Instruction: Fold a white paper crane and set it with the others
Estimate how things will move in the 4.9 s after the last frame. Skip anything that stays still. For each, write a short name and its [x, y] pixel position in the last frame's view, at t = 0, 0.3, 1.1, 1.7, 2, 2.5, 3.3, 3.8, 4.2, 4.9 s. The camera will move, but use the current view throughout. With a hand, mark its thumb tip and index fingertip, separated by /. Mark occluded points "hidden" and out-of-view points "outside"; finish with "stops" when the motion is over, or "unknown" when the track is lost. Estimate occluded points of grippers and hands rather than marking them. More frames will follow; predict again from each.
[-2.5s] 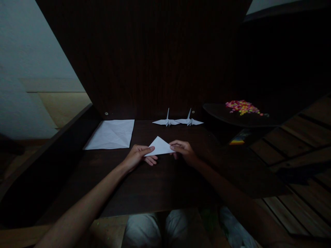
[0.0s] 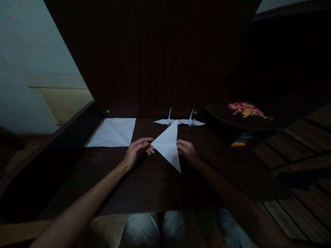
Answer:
white origami paper: [169, 144] [169, 143] [167, 147] [168, 147] [165, 148] [158, 144] [165, 155] [166, 162] [168, 160] [163, 154]
left hand: [149, 142]/[154, 140] [154, 147]/[152, 140] [154, 147]/[152, 143] [153, 147]/[153, 143] [155, 148]/[155, 141] [148, 140]/[146, 144] [151, 144]/[136, 125] [166, 166]/[164, 140] [162, 165]/[159, 142] [149, 160]/[142, 160]
right hand: [174, 145]/[173, 148] [174, 145]/[174, 148] [172, 149]/[173, 153] [173, 149]/[172, 151] [171, 150]/[172, 152] [168, 156]/[169, 159] [170, 153]/[170, 153] [169, 161]/[170, 162] [170, 156]/[175, 159] [181, 141]/[187, 148]

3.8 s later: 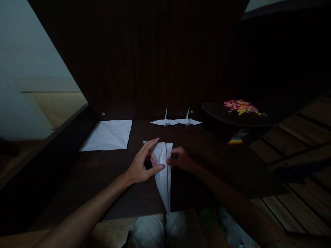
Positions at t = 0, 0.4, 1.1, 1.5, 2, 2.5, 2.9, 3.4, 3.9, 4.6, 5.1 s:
white origami paper: [163, 163] [165, 161] [161, 155] [161, 155] [162, 153] [160, 153] [161, 148] [162, 150] [161, 156] [155, 146] [151, 146]
left hand: [163, 167]/[160, 141] [158, 167]/[154, 143] [146, 161]/[139, 162] [149, 166]/[148, 159] [154, 164]/[161, 157] [155, 170]/[158, 160] [151, 160]/[152, 144] [147, 150]/[137, 131] [146, 146]/[144, 141] [126, 142]/[133, 131] [131, 139]/[127, 134]
right hand: [166, 162]/[168, 163] [167, 157]/[173, 160] [178, 141]/[185, 148] [177, 143]/[182, 141] [173, 145]/[175, 136] [176, 143]/[183, 129] [176, 146]/[176, 136] [179, 145]/[178, 137] [176, 144]/[176, 138] [187, 145]/[174, 142] [187, 145]/[175, 139]

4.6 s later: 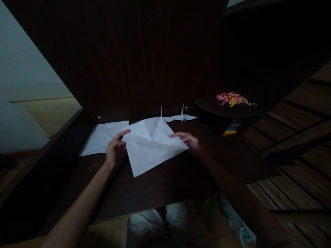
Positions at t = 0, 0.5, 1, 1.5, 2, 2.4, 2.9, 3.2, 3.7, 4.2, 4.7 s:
white origami paper: [153, 144] [148, 144] [150, 132] [154, 141] [156, 145] [157, 146] [161, 146] [161, 149] [158, 155] stops
left hand: [124, 143]/[130, 131] [128, 139]/[125, 135] [126, 135]/[123, 134] [135, 137]/[129, 134] [145, 148]/[140, 138] [148, 152]/[146, 153] [148, 163]/[156, 150] [150, 164]/[156, 150] [151, 165]/[157, 156] [151, 165]/[156, 152] [149, 159]/[148, 161]
right hand: [183, 140]/[171, 138] [183, 140]/[171, 135] [179, 135]/[186, 149] [172, 140]/[175, 140] [168, 142]/[169, 140] [166, 154]/[169, 139] [167, 150]/[167, 139] [167, 152]/[164, 144] [166, 168]/[157, 146] [165, 158]/[157, 149] [167, 156]/[161, 153]

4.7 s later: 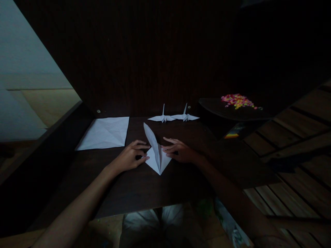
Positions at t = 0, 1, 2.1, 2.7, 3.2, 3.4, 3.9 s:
left hand: [148, 158]/[147, 160] [151, 150]/[141, 126] [146, 149]/[144, 133] [144, 147]/[138, 132] [147, 153]/[151, 140] [142, 160]/[155, 147] [149, 170]/[155, 153]

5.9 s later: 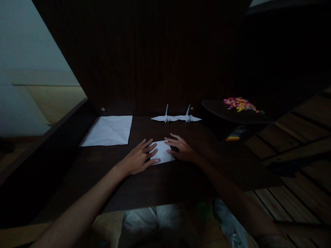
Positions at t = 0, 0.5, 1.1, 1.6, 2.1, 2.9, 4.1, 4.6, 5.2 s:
left hand: [157, 163]/[160, 151] [154, 152]/[157, 147] [151, 150]/[162, 150] [153, 148]/[156, 140] [152, 152]/[158, 148] [156, 157]/[157, 153] [156, 156]/[158, 155] [161, 160]/[167, 152] [161, 161]/[165, 157]
right hand: [167, 152]/[163, 144] [165, 158]/[167, 159] [164, 145]/[161, 139] [166, 144]/[165, 142] [166, 151]/[162, 150] [170, 155]/[160, 147] [167, 159]/[162, 150] [164, 149]/[164, 147] [164, 146]/[164, 145]

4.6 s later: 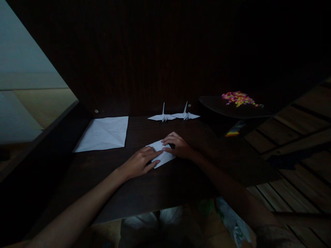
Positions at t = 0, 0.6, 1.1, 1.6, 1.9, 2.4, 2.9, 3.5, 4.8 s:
white origami paper: [161, 153] [161, 153] [161, 151] [160, 150] [158, 150] [157, 149] [155, 148] [159, 147] [161, 160]
left hand: [159, 162]/[166, 153] [160, 163]/[164, 158] [160, 167]/[163, 157] [151, 160]/[160, 155] [151, 156]/[155, 154] [146, 154]/[153, 149] [146, 152]/[151, 149] [154, 151]/[154, 150] [158, 155]/[158, 156]
right hand: [162, 150]/[163, 147] [163, 146]/[162, 145] [163, 144]/[163, 140] [166, 146]/[161, 147] [164, 156]/[161, 149] [165, 157]/[159, 146] [164, 152]/[157, 147] [164, 145]/[163, 144] [166, 146]/[160, 147]

